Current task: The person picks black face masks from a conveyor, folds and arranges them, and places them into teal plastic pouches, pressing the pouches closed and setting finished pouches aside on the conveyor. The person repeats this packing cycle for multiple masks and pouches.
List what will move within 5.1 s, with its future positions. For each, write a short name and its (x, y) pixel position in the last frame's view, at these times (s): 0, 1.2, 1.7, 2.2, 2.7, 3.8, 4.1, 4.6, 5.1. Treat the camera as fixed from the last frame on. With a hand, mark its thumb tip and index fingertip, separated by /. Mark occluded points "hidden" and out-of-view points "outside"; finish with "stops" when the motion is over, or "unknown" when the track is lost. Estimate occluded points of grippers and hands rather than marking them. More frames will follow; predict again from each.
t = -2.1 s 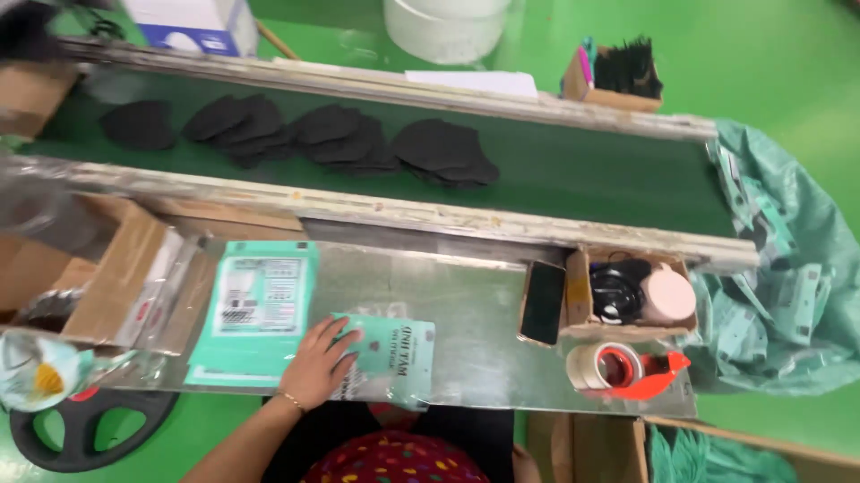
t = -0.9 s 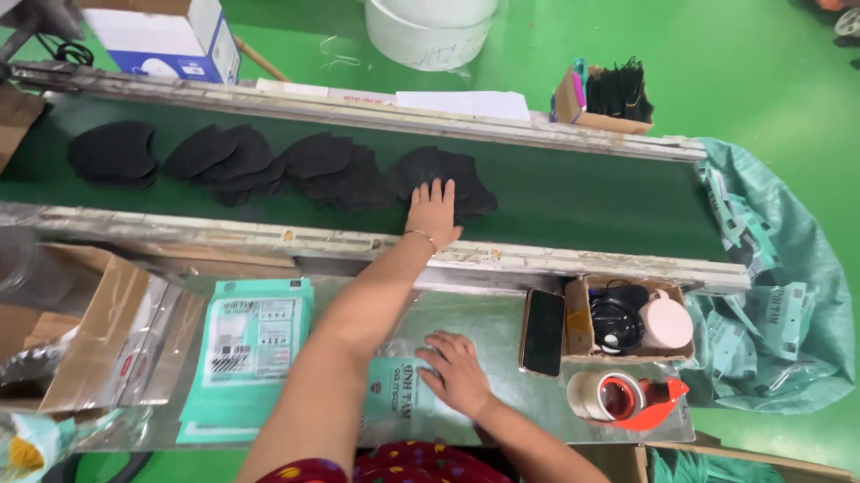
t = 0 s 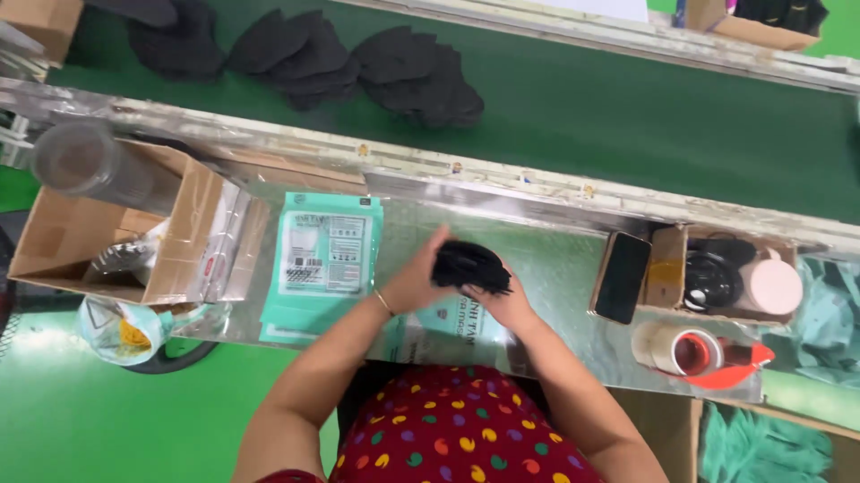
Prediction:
stack of black masks: (470, 267) (493, 249) (521, 246) (477, 267) (461, 310) (746, 154) stops
stack of black masks: (417, 78) (417, 78) (417, 78) (417, 78) (417, 78) (534, 131) (522, 271) (478, 296) (496, 281)
teal plastic pouch: (325, 258) (399, 229) (441, 244) (446, 284) (471, 304) (752, 147) stops
left hand: (452, 298)/(439, 230) (423, 251)/(433, 238) (449, 275)/(460, 266) (456, 245)/(454, 246) (484, 274)/(476, 268) (505, 160)/(519, 145) (490, 288)/(507, 231) (455, 296)/(467, 263) (339, 217)/(328, 209)
right hand: (460, 303)/(464, 272) (480, 277)/(481, 267) (499, 265)/(499, 258) (481, 286)/(472, 277) (494, 290)/(500, 267) (560, 277)/(587, 252) (518, 294)/(546, 246) (485, 302)/(491, 267) (495, 289)/(501, 261)

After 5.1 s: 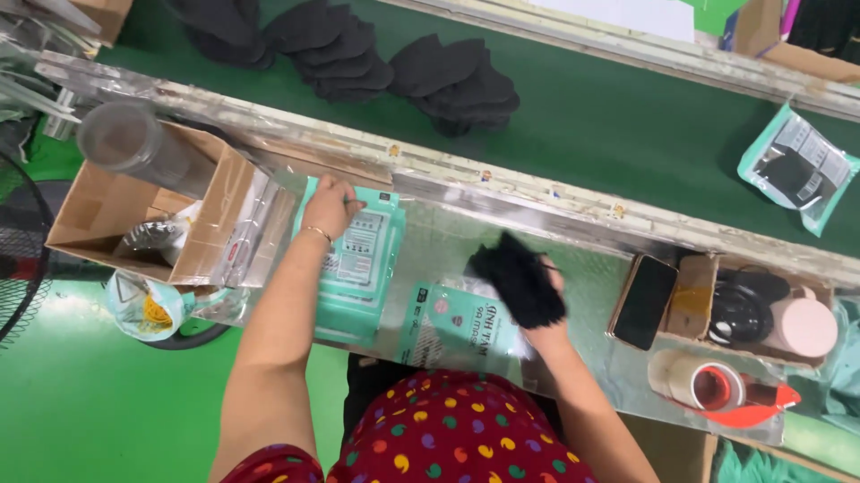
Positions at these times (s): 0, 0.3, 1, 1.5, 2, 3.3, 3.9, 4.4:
stack of black masks: (519, 280) (511, 280) (506, 278) (467, 304) (465, 311) (473, 286) (824, 147) (824, 147)
stack of black masks: (454, 83) (454, 83) (454, 83) (454, 83) (454, 83) (454, 83) (488, 132) (507, 270)
teal plastic pouch: (352, 248) (355, 236) (464, 296) (470, 299) (482, 310) (488, 290) (834, 132) (834, 132)
left hand: (360, 206)/(349, 198) (370, 207)/(366, 202) (468, 266)/(470, 245) (488, 261)/(483, 260) (487, 279)/(480, 271) (482, 248)/(476, 240) (472, 171)/(489, 146) (492, 293)/(496, 227)
right hand: (514, 289)/(522, 261) (506, 304)/(508, 280) (486, 297)/(485, 278) (491, 316)/(483, 299) (499, 303)/(491, 290) (532, 281)/(539, 284) (543, 277)/(575, 247) (500, 293)/(527, 251)

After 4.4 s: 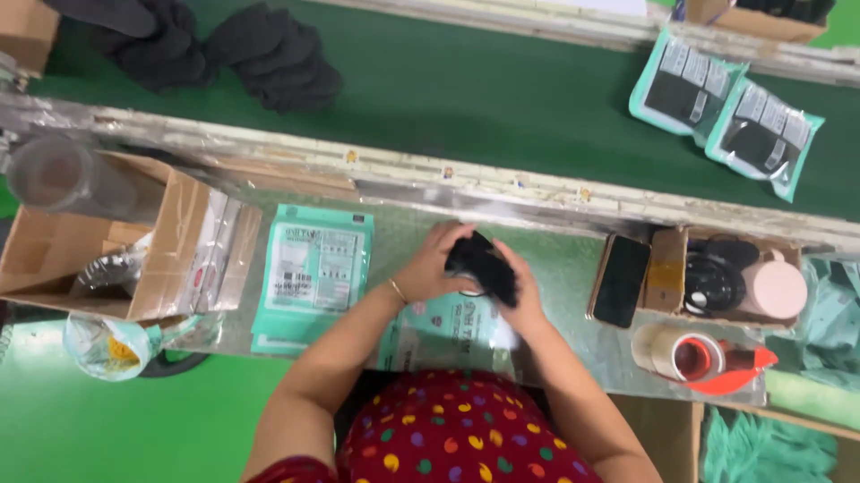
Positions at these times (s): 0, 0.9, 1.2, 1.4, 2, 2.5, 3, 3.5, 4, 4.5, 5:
stack of black masks: (482, 267) (483, 262) (484, 272) (481, 278) (506, 261) (457, 282) (437, 310) (449, 309) (647, 120) stops
stack of black masks: (275, 56) (275, 56) (275, 56) (275, 56) (275, 56) (275, 56) (275, 56) (275, 56) (402, 66) (478, 270) (472, 270)
teal plastic pouch: (317, 270) (317, 270) (317, 270) (307, 259) (420, 265) (436, 299) (450, 308) (461, 309) (653, 110) stops
left hand: (471, 290)/(469, 223) (334, 217)/(321, 207) (333, 215)/(319, 207) (331, 212)/(320, 211) (432, 290)/(446, 283) (449, 248)/(445, 249) (453, 267)/(443, 264) (460, 271)/(445, 269) (427, 122)/(396, 57) (454, 294)/(464, 228) (447, 284)/(463, 238)
right hand: (480, 288)/(503, 244) (485, 286)/(479, 265) (489, 291)/(484, 271) (483, 294)/(486, 280) (483, 273)/(485, 259) (465, 303)/(458, 295) (471, 293)/(475, 278) (476, 288)/(486, 286) (549, 264)/(539, 257) (491, 281)/(502, 237) (471, 289)/(483, 247)

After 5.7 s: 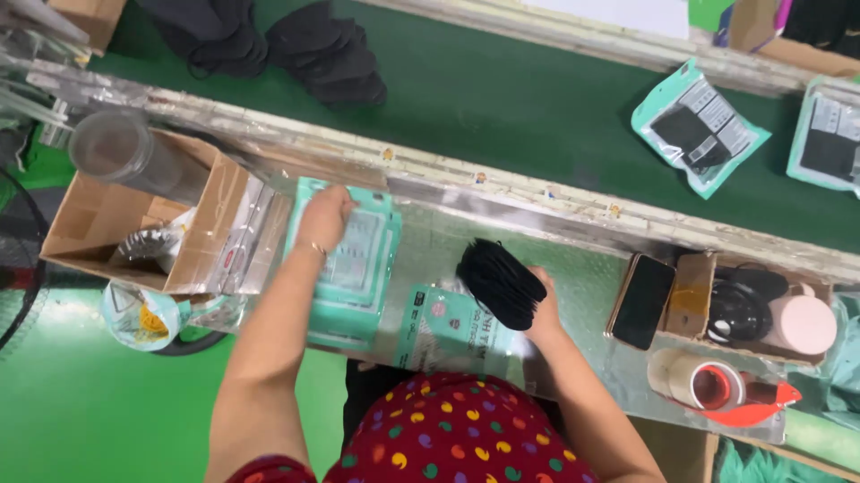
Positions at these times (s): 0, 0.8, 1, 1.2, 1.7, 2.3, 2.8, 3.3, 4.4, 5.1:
stack of black masks: (501, 283) (499, 268) (474, 301) (462, 306) (480, 326) (503, 260) (717, 133) stops
stack of black masks: (327, 54) (327, 54) (327, 54) (327, 54) (327, 54) (327, 54) (459, 95) (505, 275) (517, 262) (514, 284)
teal plastic pouch: (343, 248) (453, 290) (455, 305) (453, 293) (491, 322) (510, 262) (713, 119) stops
teal plastic pouch: hidden (346, 267) (346, 267) (346, 267) (346, 267) (346, 267) (346, 267) (346, 267) (379, 236) (474, 299)
left hand: (358, 208)/(353, 207) (449, 241)/(444, 242) (476, 263)/(475, 266) (474, 247)/(470, 251) (488, 287)/(483, 280) (468, 218)/(465, 199) (454, 143)/(458, 121) (480, 314)/(488, 237) (396, 229)/(397, 225) (457, 254)/(455, 247)
right hand: (504, 292)/(508, 272) (500, 284)/(491, 272) (476, 313)/(468, 297) (477, 313)/(475, 291) (497, 298)/(504, 275) (548, 277)/(544, 277) (540, 291)/(553, 269) (489, 306)/(525, 247) (494, 293)/(504, 268) (482, 303)/(484, 276)

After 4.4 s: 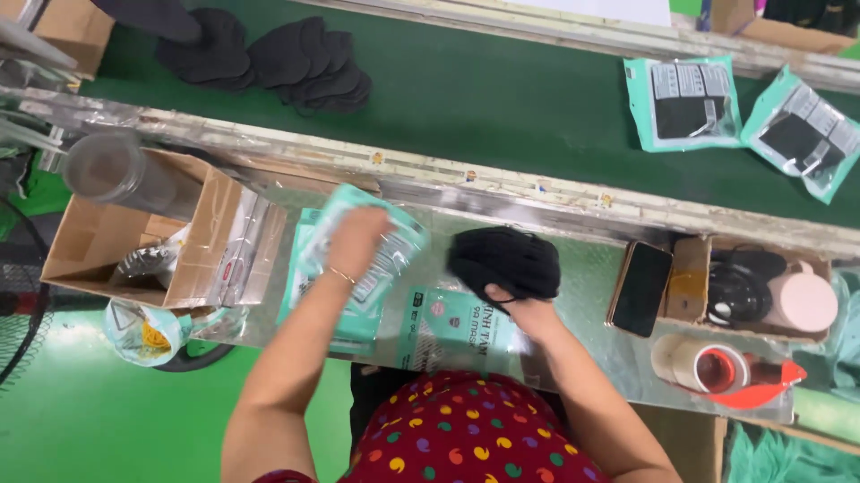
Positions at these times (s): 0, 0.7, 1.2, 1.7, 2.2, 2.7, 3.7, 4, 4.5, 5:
stack of black masks: (504, 263) (496, 284) (453, 314) (468, 329) (466, 322) (636, 165) stops
stack of black masks: (309, 64) (309, 64) (309, 64) (309, 64) (309, 64) (309, 64) (474, 304) (500, 293) (479, 297) (461, 301)
teal plastic pouch: (365, 244) (452, 301) (453, 309) (480, 324) (480, 319) (623, 149) stops
teal plastic pouch: hidden (338, 278) (338, 278) (338, 278) (338, 278) (338, 278) (338, 278) (338, 278) (338, 266) (348, 332)
left hand: (389, 237)/(389, 233) (448, 258)/(446, 252) (461, 257)/(457, 255) (474, 286)/(466, 280) (474, 285)/(464, 278) (377, 134)/(338, 73) (464, 296)/(469, 261) (388, 252)/(392, 241) (355, 225)/(341, 221) (413, 314)/(417, 308)
right hand: (489, 295)/(498, 270) (476, 306)/(477, 279) (480, 317)/(473, 312) (481, 294)/(484, 282) (487, 296)/(500, 295) (544, 281)/(539, 273) (487, 309)/(493, 277) (499, 302)/(495, 277) (496, 302)/(497, 277) (466, 302)/(459, 280)

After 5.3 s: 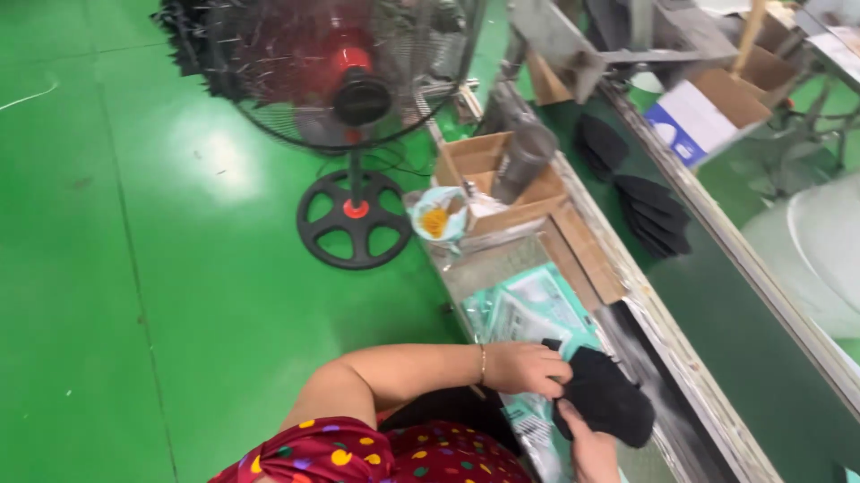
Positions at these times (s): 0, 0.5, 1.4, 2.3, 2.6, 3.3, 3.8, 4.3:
stack of black masks: (605, 397) (575, 428) (519, 467) (573, 465) outside outside stops
stack of black masks: (653, 215) (653, 215) (653, 215) (653, 215) (653, 215) (665, 445) (586, 430) (580, 438)
teal plastic pouch: (531, 342) (490, 447) (533, 477) (584, 480) (757, 473) outside stops
left hand: (543, 396)/(554, 392) (577, 383)/(576, 381) (579, 438)/(580, 417) (576, 440)/(567, 430) (612, 301)/(628, 268) (614, 410)/(661, 424) (551, 418)/(600, 377) (531, 289)/(537, 277)
right hand: (566, 405)/(574, 389) (571, 436)/(570, 408) (581, 450)/(580, 434) (565, 467)/(572, 474) outside/(636, 479) (622, 445)/(675, 438) (543, 439)/(568, 425) (565, 450)/(580, 432)

